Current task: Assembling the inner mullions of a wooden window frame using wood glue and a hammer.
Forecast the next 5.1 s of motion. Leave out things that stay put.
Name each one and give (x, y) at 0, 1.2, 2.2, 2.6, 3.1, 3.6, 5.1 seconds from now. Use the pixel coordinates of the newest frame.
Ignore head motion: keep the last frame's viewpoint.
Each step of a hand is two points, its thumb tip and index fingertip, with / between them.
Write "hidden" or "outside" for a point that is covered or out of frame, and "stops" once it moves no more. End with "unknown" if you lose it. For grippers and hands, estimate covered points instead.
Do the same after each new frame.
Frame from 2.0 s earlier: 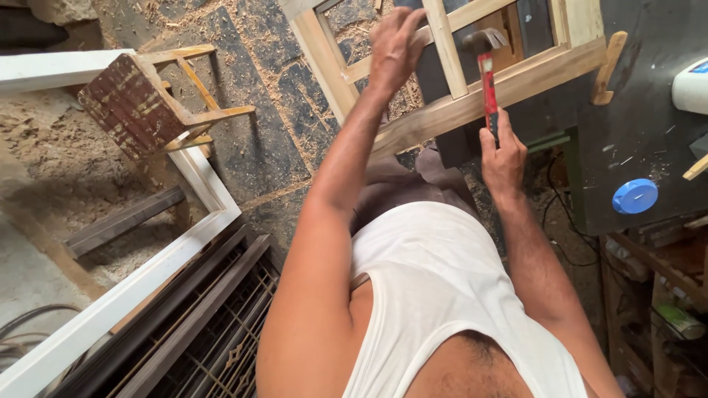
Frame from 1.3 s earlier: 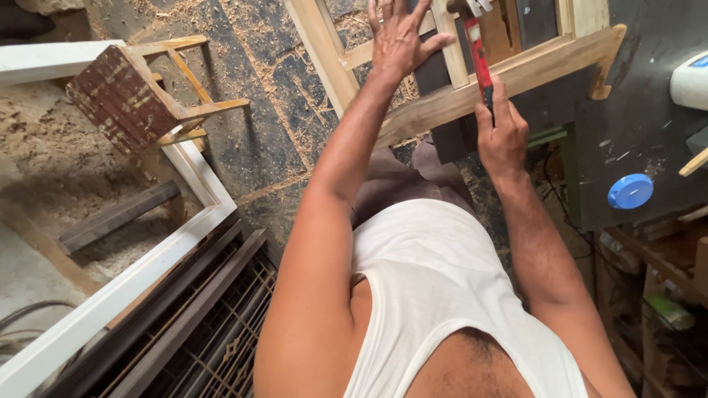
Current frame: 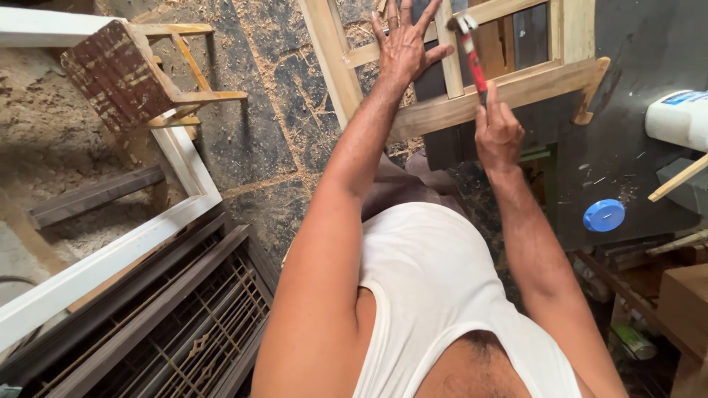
red-handled claw hammer: (477, 69) (500, 57) (495, 55) (485, 60) (477, 61) outside (553, 115)
wooden window frame with cross mullions: (445, 27) (439, 29) (436, 35) (438, 35) (438, 33) (438, 33) (435, 15)
left hand: (450, 52)/outside (447, 65)/outside (442, 68)/outside (443, 71)/(435, 2) (444, 69)/(438, 1) (445, 69)/outside (456, 17)/outside
right hand: (479, 105)/(495, 78) (508, 79)/(517, 55) (499, 74)/(504, 49) (497, 81)/(504, 53) (486, 89)/(492, 63) (471, 27)/outside (537, 138)/(546, 126)

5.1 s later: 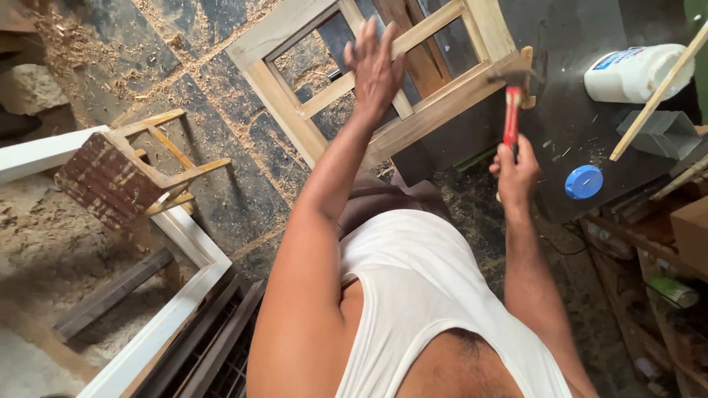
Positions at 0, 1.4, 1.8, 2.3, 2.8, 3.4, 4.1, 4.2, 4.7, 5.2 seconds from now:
red-handled claw hammer: (511, 124) (470, 95) (468, 91) (466, 101) (517, 99) (505, 119) stops
wooden window frame with cross mullions: (382, 57) (360, 98) (358, 98) (362, 98) (361, 98) (364, 105) (376, 100) (374, 98) (381, 83) (367, 83)
left hand: (402, 54)/(387, 24) (362, 164)/(336, 180) (364, 164)/(336, 180) (364, 165)/(339, 175) (363, 164)/(340, 175) (369, 170)/(346, 182) (371, 172)/(351, 167) (375, 186)/(354, 159) (366, 183)/(356, 155) (348, 185)/(348, 155)
right hand: (502, 146)/(508, 133) (473, 124)/(484, 97) (473, 124)/(484, 98) (472, 124)/(483, 100) (507, 120)/(513, 108) (437, 84)/(430, 82) (339, 160)/(358, 156) (312, 157)/(327, 147) (303, 147)/(312, 160) (293, 131)/(283, 118)

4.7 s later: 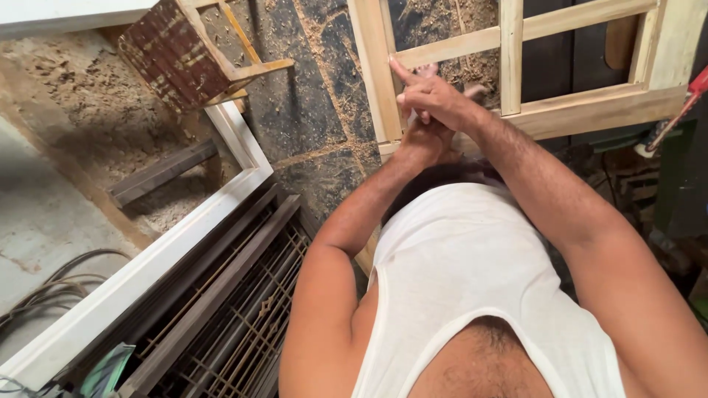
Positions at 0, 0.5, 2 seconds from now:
wooden window frame with cross mullions: (511, 33) (496, 30) (496, 35)
left hand: (452, 151)/(450, 117) (435, 149)/(443, 115) (440, 150)/(437, 121)
right hand: (403, 95)/(407, 112) (396, 73)/(387, 56) (387, 91)/(395, 54)

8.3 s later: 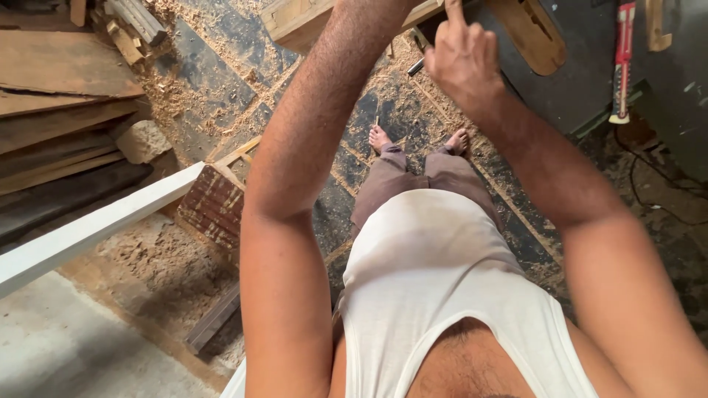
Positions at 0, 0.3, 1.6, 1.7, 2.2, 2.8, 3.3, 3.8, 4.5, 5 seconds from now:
wooden window frame with cross mullions: hidden hidden hidden outside outside outside outside (500, 20) (553, 108) (542, 119)
right hand: (431, 45)/(453, 44) (427, 44)/(443, 33) (439, 32)/(462, 34) (462, 17)/(480, 32) outside outside/(532, 6) (487, 97)/(482, 102) (490, 37)/(487, 42) (495, 118)/(500, 122) (623, 194)/(623, 190)

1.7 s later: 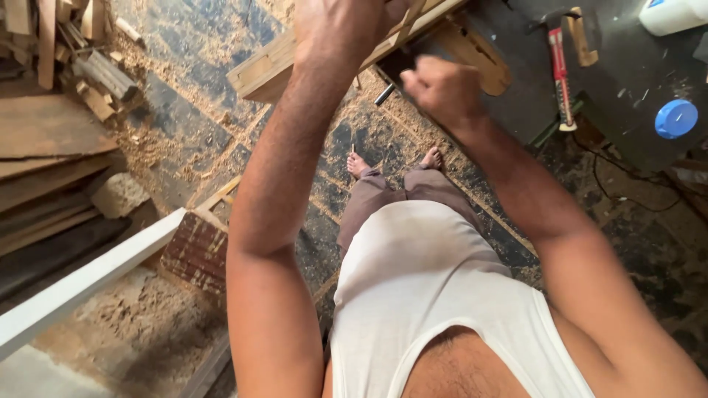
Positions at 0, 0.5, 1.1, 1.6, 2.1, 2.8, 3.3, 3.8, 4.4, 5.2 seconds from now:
wooden window frame with cross mullions: (393, 20) (410, 12) (423, 22) (446, 30) (444, 71) (506, 138) (496, 151) (455, 156) (367, 61) outside
left hand: (396, 7)/outside (403, 9)/outside (414, 9)/outside outside outside (494, 75)/(483, 47) (450, 100)/(438, 68) (380, 131)/(380, 89) (280, 17)/outside (240, 64)/(242, 64)
right hand: (411, 73)/(429, 82) (496, 5)/(507, 17) (478, 40)/(473, 51) (447, 132)/(444, 136) (437, 89)/(436, 92) (456, 153)/(461, 155) (581, 207)/(581, 203) (526, 204)/(537, 192) (415, 112)/(434, 94) outside

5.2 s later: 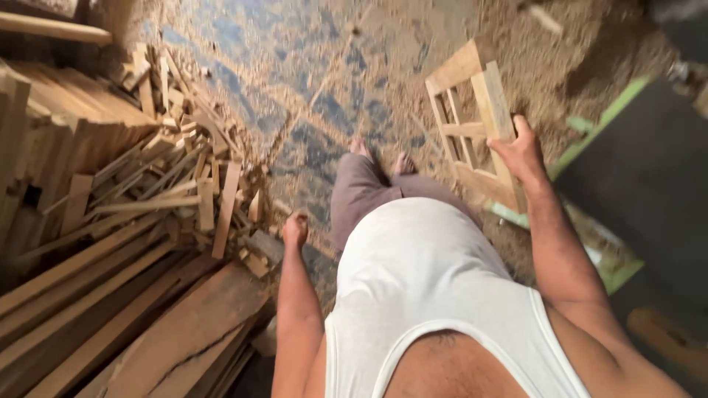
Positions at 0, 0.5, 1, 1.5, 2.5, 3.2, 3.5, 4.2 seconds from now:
wooden window frame with cross mullions: (470, 129) (496, 82) (513, 14) (505, 13) hidden outside stops
left hand: (304, 220)/(306, 217) (302, 127)/(300, 128) (332, 159)/(323, 153) (347, 184)/(349, 188) outside/(321, 396) outside outside outside
right hand: (488, 141)/(505, 121) (515, 85)/(528, 73) (523, 47)/(539, 33) (515, 26)/outside (459, 258)/(461, 252) (495, 349)/(495, 351) (480, 389)/(477, 384) (452, 377)/(446, 373)

